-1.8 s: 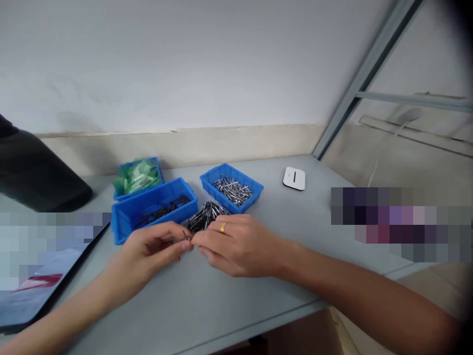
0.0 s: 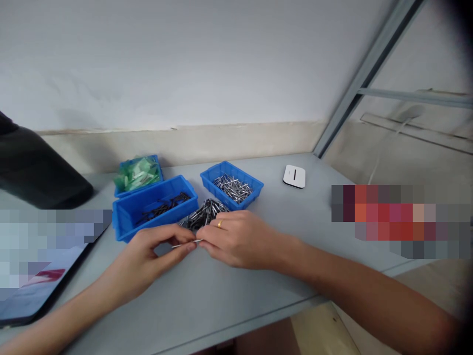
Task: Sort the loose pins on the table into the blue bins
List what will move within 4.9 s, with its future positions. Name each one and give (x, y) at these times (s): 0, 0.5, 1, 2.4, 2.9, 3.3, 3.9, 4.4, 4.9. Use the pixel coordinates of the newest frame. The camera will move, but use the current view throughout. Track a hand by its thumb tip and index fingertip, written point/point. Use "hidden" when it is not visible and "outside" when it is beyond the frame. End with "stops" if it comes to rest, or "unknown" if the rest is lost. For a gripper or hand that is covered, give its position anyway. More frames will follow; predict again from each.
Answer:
silver metal pin: (186, 244) (188, 243) (196, 240) (188, 234) (191, 243) (191, 247) (194, 250) (197, 248) (196, 241)
left hand: (193, 243)/(195, 249) (193, 243)/(199, 245) (193, 242)/(197, 246) (190, 239)/(188, 247) (195, 243)/(197, 250) (196, 249)/(198, 255) (198, 252)/(203, 257) (198, 250)/(201, 255) (194, 242)/(191, 248)
right hand: (201, 242)/(209, 242) (202, 245)/(212, 244) (198, 248)/(207, 242) (202, 239)/(197, 234) (202, 240)/(209, 241) (202, 248)/(211, 245) (206, 256)/(212, 250) (204, 254)/(212, 250) (198, 247)/(206, 241)

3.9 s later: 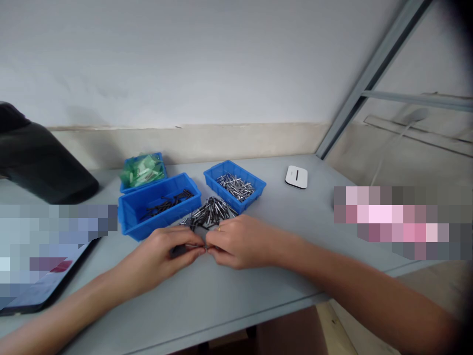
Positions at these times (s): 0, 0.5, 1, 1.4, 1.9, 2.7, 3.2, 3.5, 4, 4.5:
silver metal pin: (197, 247) (200, 244) (200, 238) (200, 232) (192, 232) hidden hidden hidden hidden hidden
left hand: (202, 248)/(206, 253) (201, 246)/(204, 251) (198, 238)/(196, 244) (198, 237)/(193, 248) (193, 235)/(193, 235) (190, 239)/(186, 243) (184, 244)/(174, 255) (187, 244)/(180, 255) (196, 251)/(195, 260) (198, 250)/(198, 260)
right hand: (209, 252)/(215, 247) (207, 250)/(215, 247) (202, 243)/(210, 237) (208, 232)/(205, 230) (206, 238)/(219, 241) (238, 187)/(243, 193) (230, 199)/(232, 199) (211, 226)/(213, 220) (203, 251)/(212, 246) (206, 251)/(214, 247)

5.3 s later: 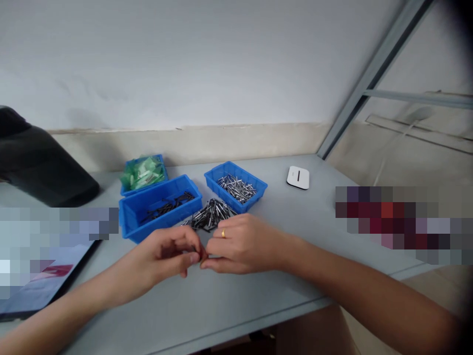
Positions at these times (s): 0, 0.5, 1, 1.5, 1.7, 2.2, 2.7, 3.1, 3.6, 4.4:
thin black pin: hidden hidden (195, 239) (196, 240) (196, 241) (197, 242) (200, 246) (202, 250) (205, 237) (202, 232)
left hand: (201, 256)/(196, 264) (201, 249)/(203, 253) (196, 241)/(197, 244) (199, 247)/(199, 255) (199, 248)/(200, 256) (200, 246)/(200, 252) (201, 256)/(201, 265) (198, 254)/(195, 266) (199, 244)/(199, 250) (195, 236)/(199, 237)
right hand: (201, 267)/(216, 254) (206, 243)/(211, 242) (205, 247)/(207, 243) (210, 242)/(201, 241) (208, 245)/(202, 243) (203, 252)/(210, 246) (204, 258)/(195, 245) (209, 247)/(208, 249) (209, 238)/(213, 237) (209, 236)/(214, 234)

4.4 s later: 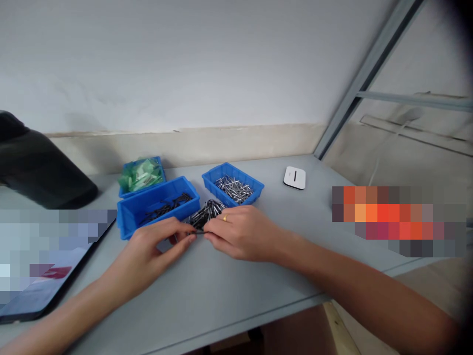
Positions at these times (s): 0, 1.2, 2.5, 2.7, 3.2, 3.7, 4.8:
left hand: (192, 237)/(196, 238) (190, 241)/(189, 248) (196, 253)/(195, 263) (191, 255)/(190, 265) (188, 255)/(189, 266) (188, 244)/(190, 254) (161, 210)/(163, 201)
right hand: (206, 237)/(212, 235) (208, 242)/(192, 238) (204, 250)/(194, 246) (204, 247)/(205, 245) (201, 254)/(205, 251) (203, 244)/(215, 243) (212, 243)/(217, 243)

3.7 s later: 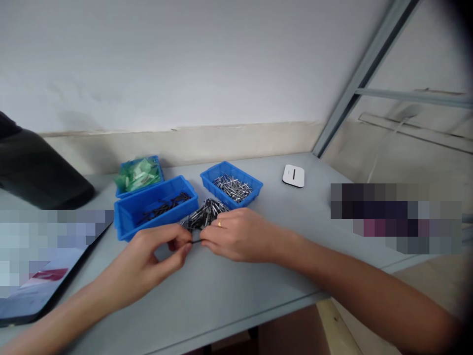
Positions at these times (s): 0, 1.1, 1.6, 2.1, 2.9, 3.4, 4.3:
left hand: (187, 244)/(189, 254) (158, 210)/(161, 201) (180, 238)/(190, 236) (187, 240)/(195, 235) (191, 250)/(197, 249) (191, 254)/(199, 253) (191, 245)/(195, 240)
right hand: (202, 244)/(213, 242) (211, 243)/(216, 243) (210, 243)/(213, 240) (210, 242)/(212, 240) (208, 233)/(200, 224) (208, 234)/(210, 234) (203, 241)/(212, 239)

